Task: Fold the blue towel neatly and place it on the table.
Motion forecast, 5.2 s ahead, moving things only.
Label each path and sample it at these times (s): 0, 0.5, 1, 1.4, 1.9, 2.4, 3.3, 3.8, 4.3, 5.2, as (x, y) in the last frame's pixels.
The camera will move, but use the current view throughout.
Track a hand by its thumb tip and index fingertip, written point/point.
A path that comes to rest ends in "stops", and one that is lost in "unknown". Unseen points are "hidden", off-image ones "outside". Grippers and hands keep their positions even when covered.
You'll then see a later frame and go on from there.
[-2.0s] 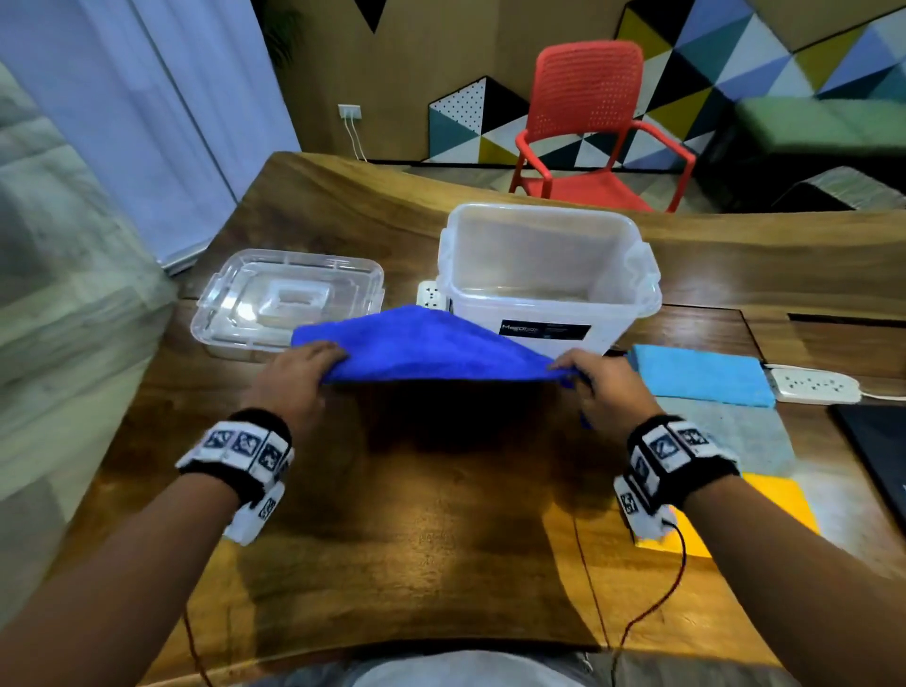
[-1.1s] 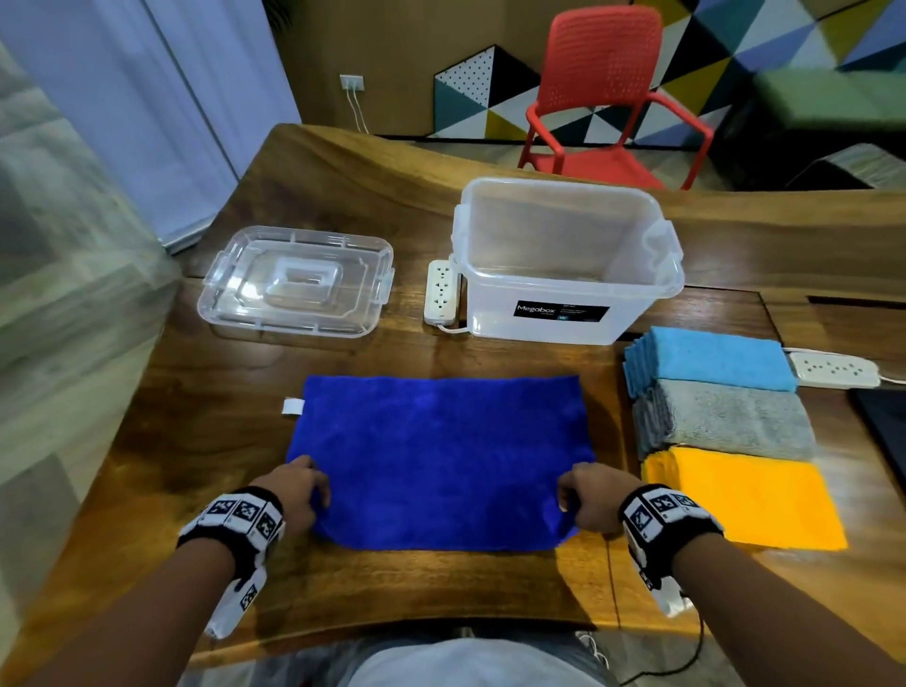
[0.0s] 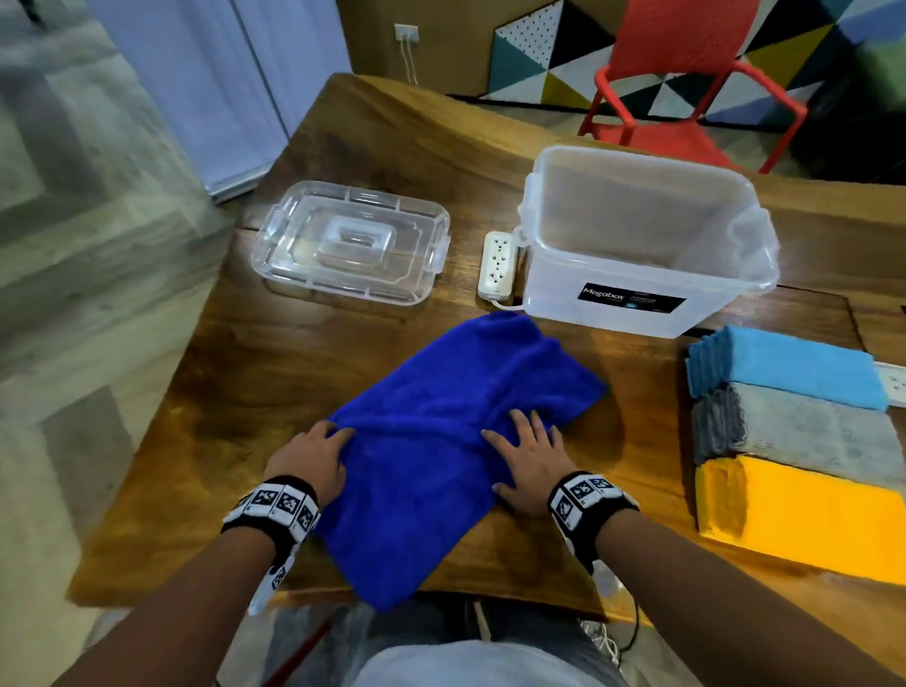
dark blue towel: (439, 439) (445, 446) (473, 444) (474, 410) (489, 476) (496, 455) (496, 451) (501, 461) (507, 439) (510, 421)
left hand: (345, 458)/(353, 424) (378, 529)/(397, 485) (396, 553)/(407, 536) (421, 463)/(415, 460) (409, 440)/(417, 432) (425, 384)/(426, 372) (456, 477)/(455, 419) (427, 518)/(435, 514) (444, 414)/(445, 390) (493, 435)/(492, 396)
right hand: (493, 485)/(487, 426) (500, 521)/(481, 471) (553, 564)/(523, 520) (549, 471)/(532, 462) (565, 441)/(557, 443) (580, 398)/(579, 411) (531, 533)/(532, 446) (579, 536)/(566, 516) (572, 429)/(577, 408) (506, 453)/(514, 404)

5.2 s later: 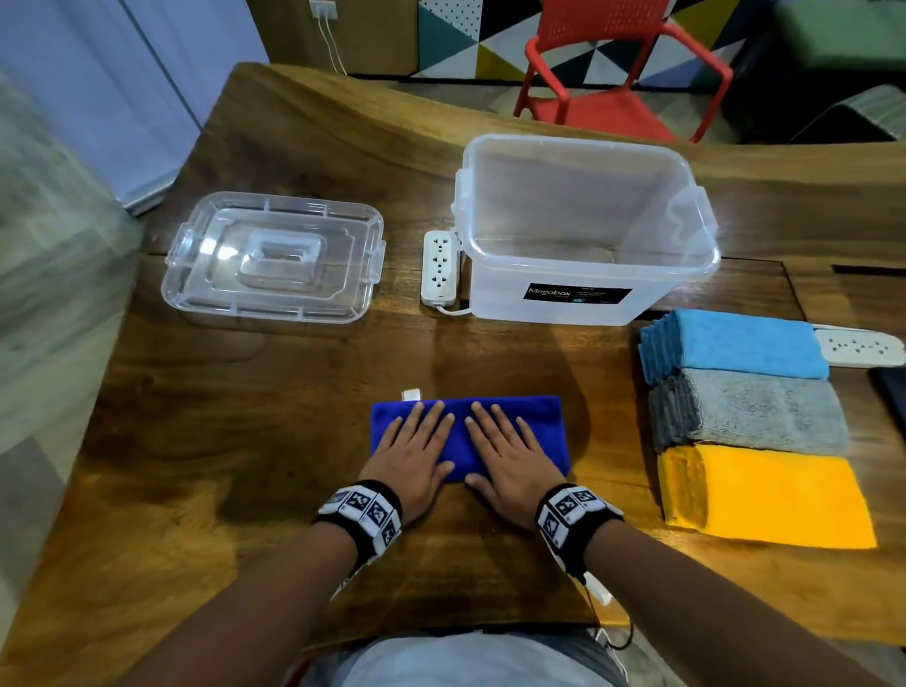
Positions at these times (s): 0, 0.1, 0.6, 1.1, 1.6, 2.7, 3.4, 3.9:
dark blue towel: (467, 438) (464, 436) (464, 437) (468, 438) (508, 459) (504, 430) (504, 417) (501, 418)
left hand: (449, 459)/(447, 412) (446, 459)/(435, 410) (433, 466)/(428, 413) (401, 432)/(366, 403) (471, 406)/(468, 383) (471, 444)/(472, 433) (481, 406)/(475, 384) (496, 431)/(489, 386)
right hand: (466, 472)/(470, 417) (467, 461)/(474, 409) (493, 464)/(484, 415) (505, 468)/(500, 404) (491, 437)/(510, 375) (529, 429)/(523, 417) (521, 430)/(518, 385) (504, 438)/(516, 390)

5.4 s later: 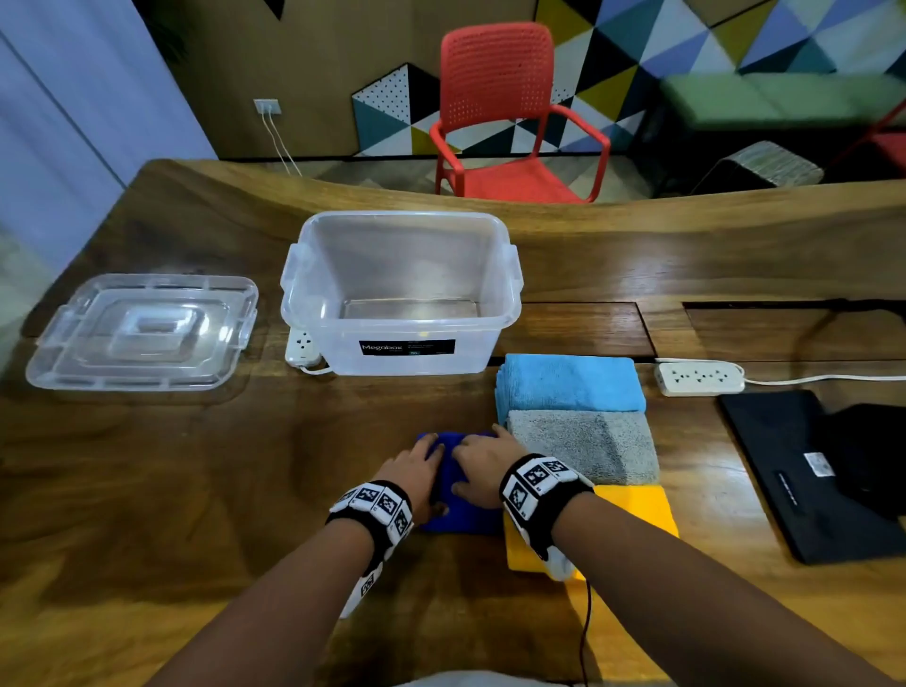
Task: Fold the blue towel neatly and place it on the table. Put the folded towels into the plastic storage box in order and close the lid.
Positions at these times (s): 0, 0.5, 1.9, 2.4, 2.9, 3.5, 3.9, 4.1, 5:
clear plastic storage box: (402, 292) (402, 292) (249, 453) (225, 460) (237, 463) stops
folded gray towels: (587, 445) (587, 445) (587, 445) (587, 445) (587, 445) (575, 446) (592, 441) (608, 429) (296, 377)
left hand: (445, 503)/(443, 437) (301, 309)/(265, 301) (75, 508)/(66, 485) (179, 425)/(150, 378) (535, 430)/(525, 428) (555, 444)/(500, 449) (558, 448)/(550, 454) (574, 437)/(562, 436) (223, 421)/(258, 369)
right hand: (453, 480)/(459, 459) (510, 302)/(544, 277) (353, 504)/(378, 435) (430, 441)/(431, 431) (638, 407)/(656, 396) (607, 452)/(610, 457) (625, 446)/(617, 432) (640, 432)/(644, 402) (330, 384)/(362, 320)

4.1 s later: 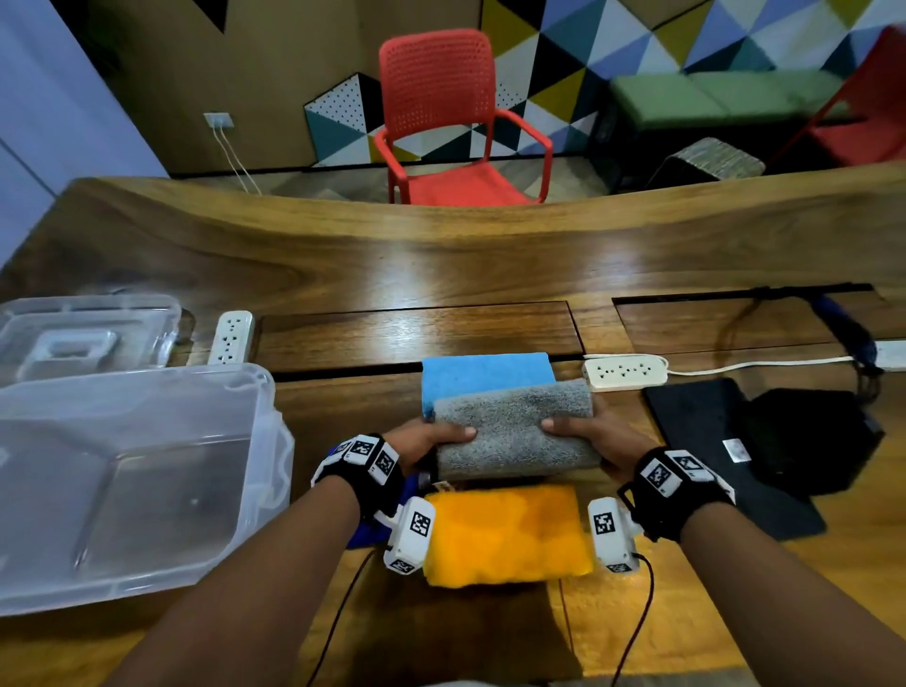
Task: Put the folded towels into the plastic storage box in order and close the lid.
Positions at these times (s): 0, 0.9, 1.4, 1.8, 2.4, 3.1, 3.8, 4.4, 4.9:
clear plastic storage box: (127, 484) (127, 484) (127, 484) (127, 484) (127, 484) (110, 499) stops
folded gray towels: (514, 429) (138, 400) (54, 474) (90, 475) (169, 480) (209, 490) (201, 487) (219, 498) (299, 491)
left hand: (477, 440)/(472, 439) (60, 449)/(128, 390) (39, 500)/(110, 383) (88, 503)/(160, 414) (175, 483)/(185, 481) (215, 503)/(202, 521) (202, 455)/(176, 443) (228, 481)/(231, 427) (187, 597)/(206, 560)
right hand: (538, 431)/(557, 400) (185, 403)/(236, 334) (64, 465)/(86, 379) (84, 440)/(134, 369) (212, 415)/(255, 349) (251, 428)/(264, 365) (250, 427)/(258, 369) stops

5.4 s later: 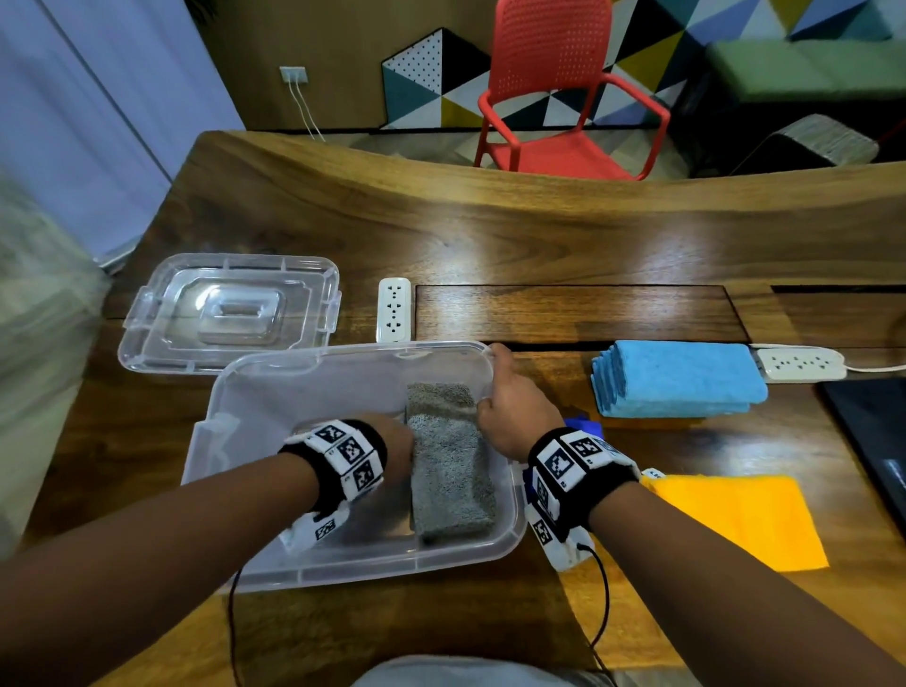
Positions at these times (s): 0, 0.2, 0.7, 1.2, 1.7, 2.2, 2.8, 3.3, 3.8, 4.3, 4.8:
folded gray towels: (449, 460) (450, 464) (447, 465) (449, 471) (455, 480) stops
folded light blue towels: (679, 377) (679, 377) (679, 377) (679, 377) (679, 377) (674, 380) (715, 317) (533, 324) (339, 455) (351, 461) (361, 467)
left hand: (397, 459)/(385, 459) (445, 436)/(425, 381) (442, 531)/(448, 409) (447, 499)/(443, 414) (683, 326)/(637, 340) (662, 378)/(644, 381) (709, 303)/(649, 299) (462, 316)/(447, 261) (335, 482)/(343, 352) (349, 471)/(339, 460) (379, 441)/(365, 445)
right hand: (485, 403)/(487, 349) (483, 404)/(484, 350) (483, 401)/(486, 343) (473, 394)/(493, 343) (711, 341)/(721, 328) (699, 369)/(702, 376) (759, 322)/(727, 312) (577, 332)/(585, 259) (356, 438)/(332, 328) (397, 391)/(408, 326) (429, 390)/(427, 323)

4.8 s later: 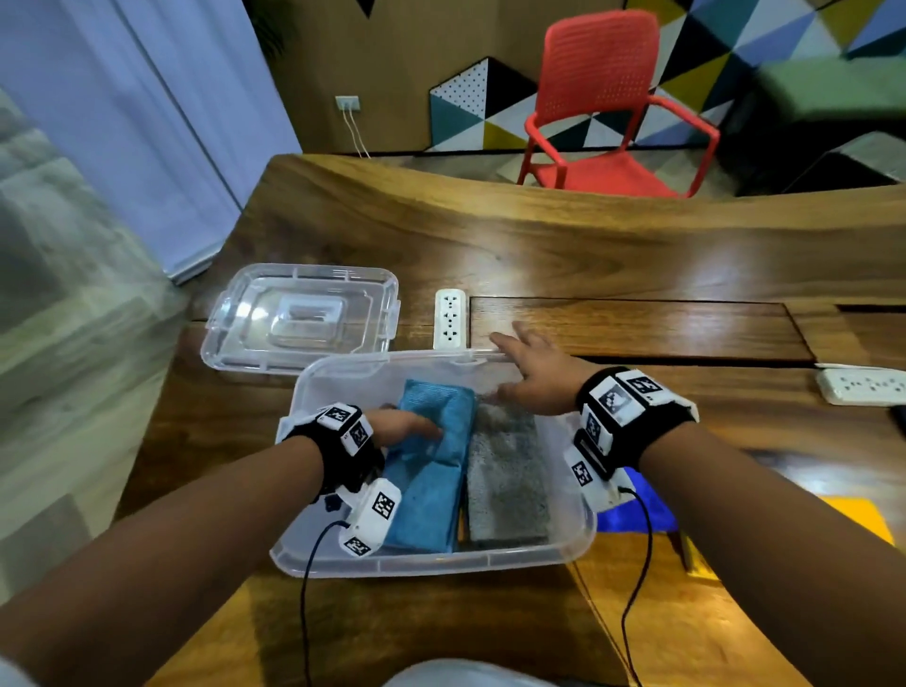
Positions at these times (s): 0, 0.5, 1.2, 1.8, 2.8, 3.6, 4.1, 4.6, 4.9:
clear plastic storage box: (436, 463) (435, 475) (438, 469) (442, 469) (442, 469) (442, 469) (456, 470) (485, 472) (483, 473)
folded light blue towels: (428, 465) (429, 480) (434, 480) (459, 460) stops
folded yellow towels: (807, 531) (807, 531) (807, 531) (807, 531) (875, 560) (457, 414) (432, 446) (415, 470) (414, 472)
left hand: (445, 440)/(429, 445) (440, 439)/(433, 444) (428, 513)/(452, 419) (725, 415)/(694, 425) (867, 574)/(783, 514) (470, 391)/(428, 367) unknown
right hand: (496, 392)/(493, 330) (546, 418)/(511, 342) (565, 403)/(541, 334) (711, 421)/(704, 407) (899, 548)/(846, 507) (503, 365)/(521, 316) (576, 413)/(542, 348) (598, 417)/(564, 355) (600, 417)/(560, 354)

